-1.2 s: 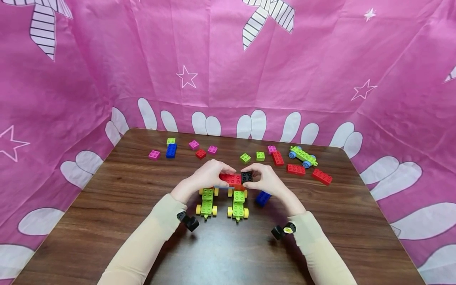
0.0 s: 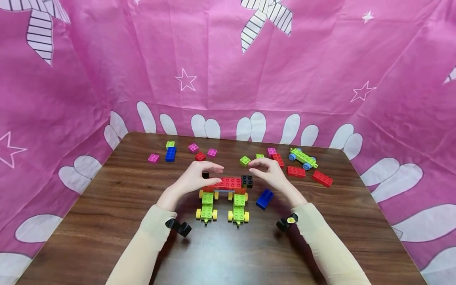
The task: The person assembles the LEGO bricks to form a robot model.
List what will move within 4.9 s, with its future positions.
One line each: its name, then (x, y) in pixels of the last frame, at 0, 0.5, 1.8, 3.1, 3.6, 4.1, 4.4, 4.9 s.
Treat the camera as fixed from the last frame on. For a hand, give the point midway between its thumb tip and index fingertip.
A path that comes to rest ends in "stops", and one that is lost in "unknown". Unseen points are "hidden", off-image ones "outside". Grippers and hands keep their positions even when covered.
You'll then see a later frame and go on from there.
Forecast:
lime green square brick: (245, 160) (245, 160) (244, 161) (243, 164) (240, 160) (237, 161) (230, 168) (222, 175)
left hand: (226, 176) (224, 182) (222, 182) stops
right hand: (254, 169) (254, 165) (247, 162) (245, 165) (242, 161) (238, 162) (230, 169) (222, 179)

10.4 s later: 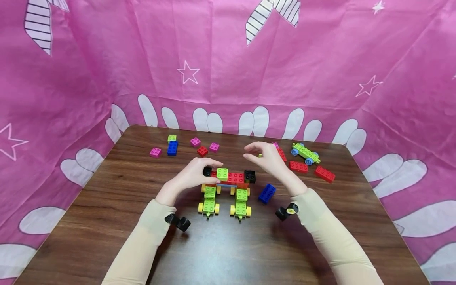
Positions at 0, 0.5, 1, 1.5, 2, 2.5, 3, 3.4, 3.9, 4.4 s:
lime green square brick: (261, 155) (261, 155) (261, 155) (261, 155) (261, 152) (261, 153) (260, 153) (258, 153) (253, 154) (241, 164)
right hand: (249, 154) (266, 156) (266, 154) (265, 153) (264, 152) (264, 154) (264, 153) (260, 153) (253, 154) (240, 164)

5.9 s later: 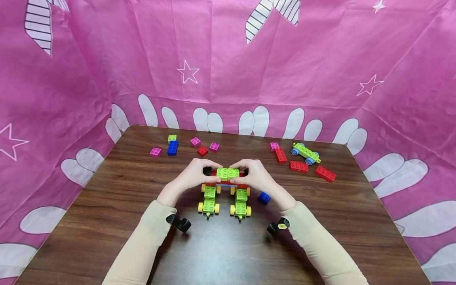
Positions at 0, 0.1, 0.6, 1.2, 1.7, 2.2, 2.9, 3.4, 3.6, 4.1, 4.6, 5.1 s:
left hand: (225, 175) (225, 175) (225, 175) (225, 175) (225, 175) (225, 175) (224, 174) (222, 169) (217, 162) (197, 145) (187, 146) (181, 147)

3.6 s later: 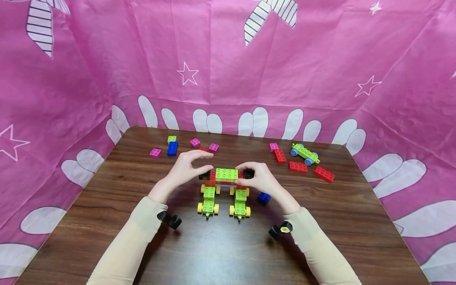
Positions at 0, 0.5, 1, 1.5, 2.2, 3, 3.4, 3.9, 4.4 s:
blue rectangular brick: (172, 149) (172, 149) (172, 149) (174, 148) (174, 148) (177, 152) (178, 152) (179, 154) (182, 153)
left hand: (216, 162) (196, 146) (187, 147) (181, 148) (179, 148) (180, 151) (182, 151) (182, 155) (186, 154)

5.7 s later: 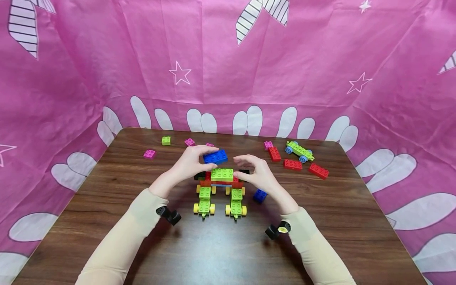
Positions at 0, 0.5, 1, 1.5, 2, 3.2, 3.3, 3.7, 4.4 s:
blue rectangular brick: (215, 157) (223, 166) (224, 169) stops
left hand: (221, 158) (229, 167) (229, 170) (225, 170) (221, 170) stops

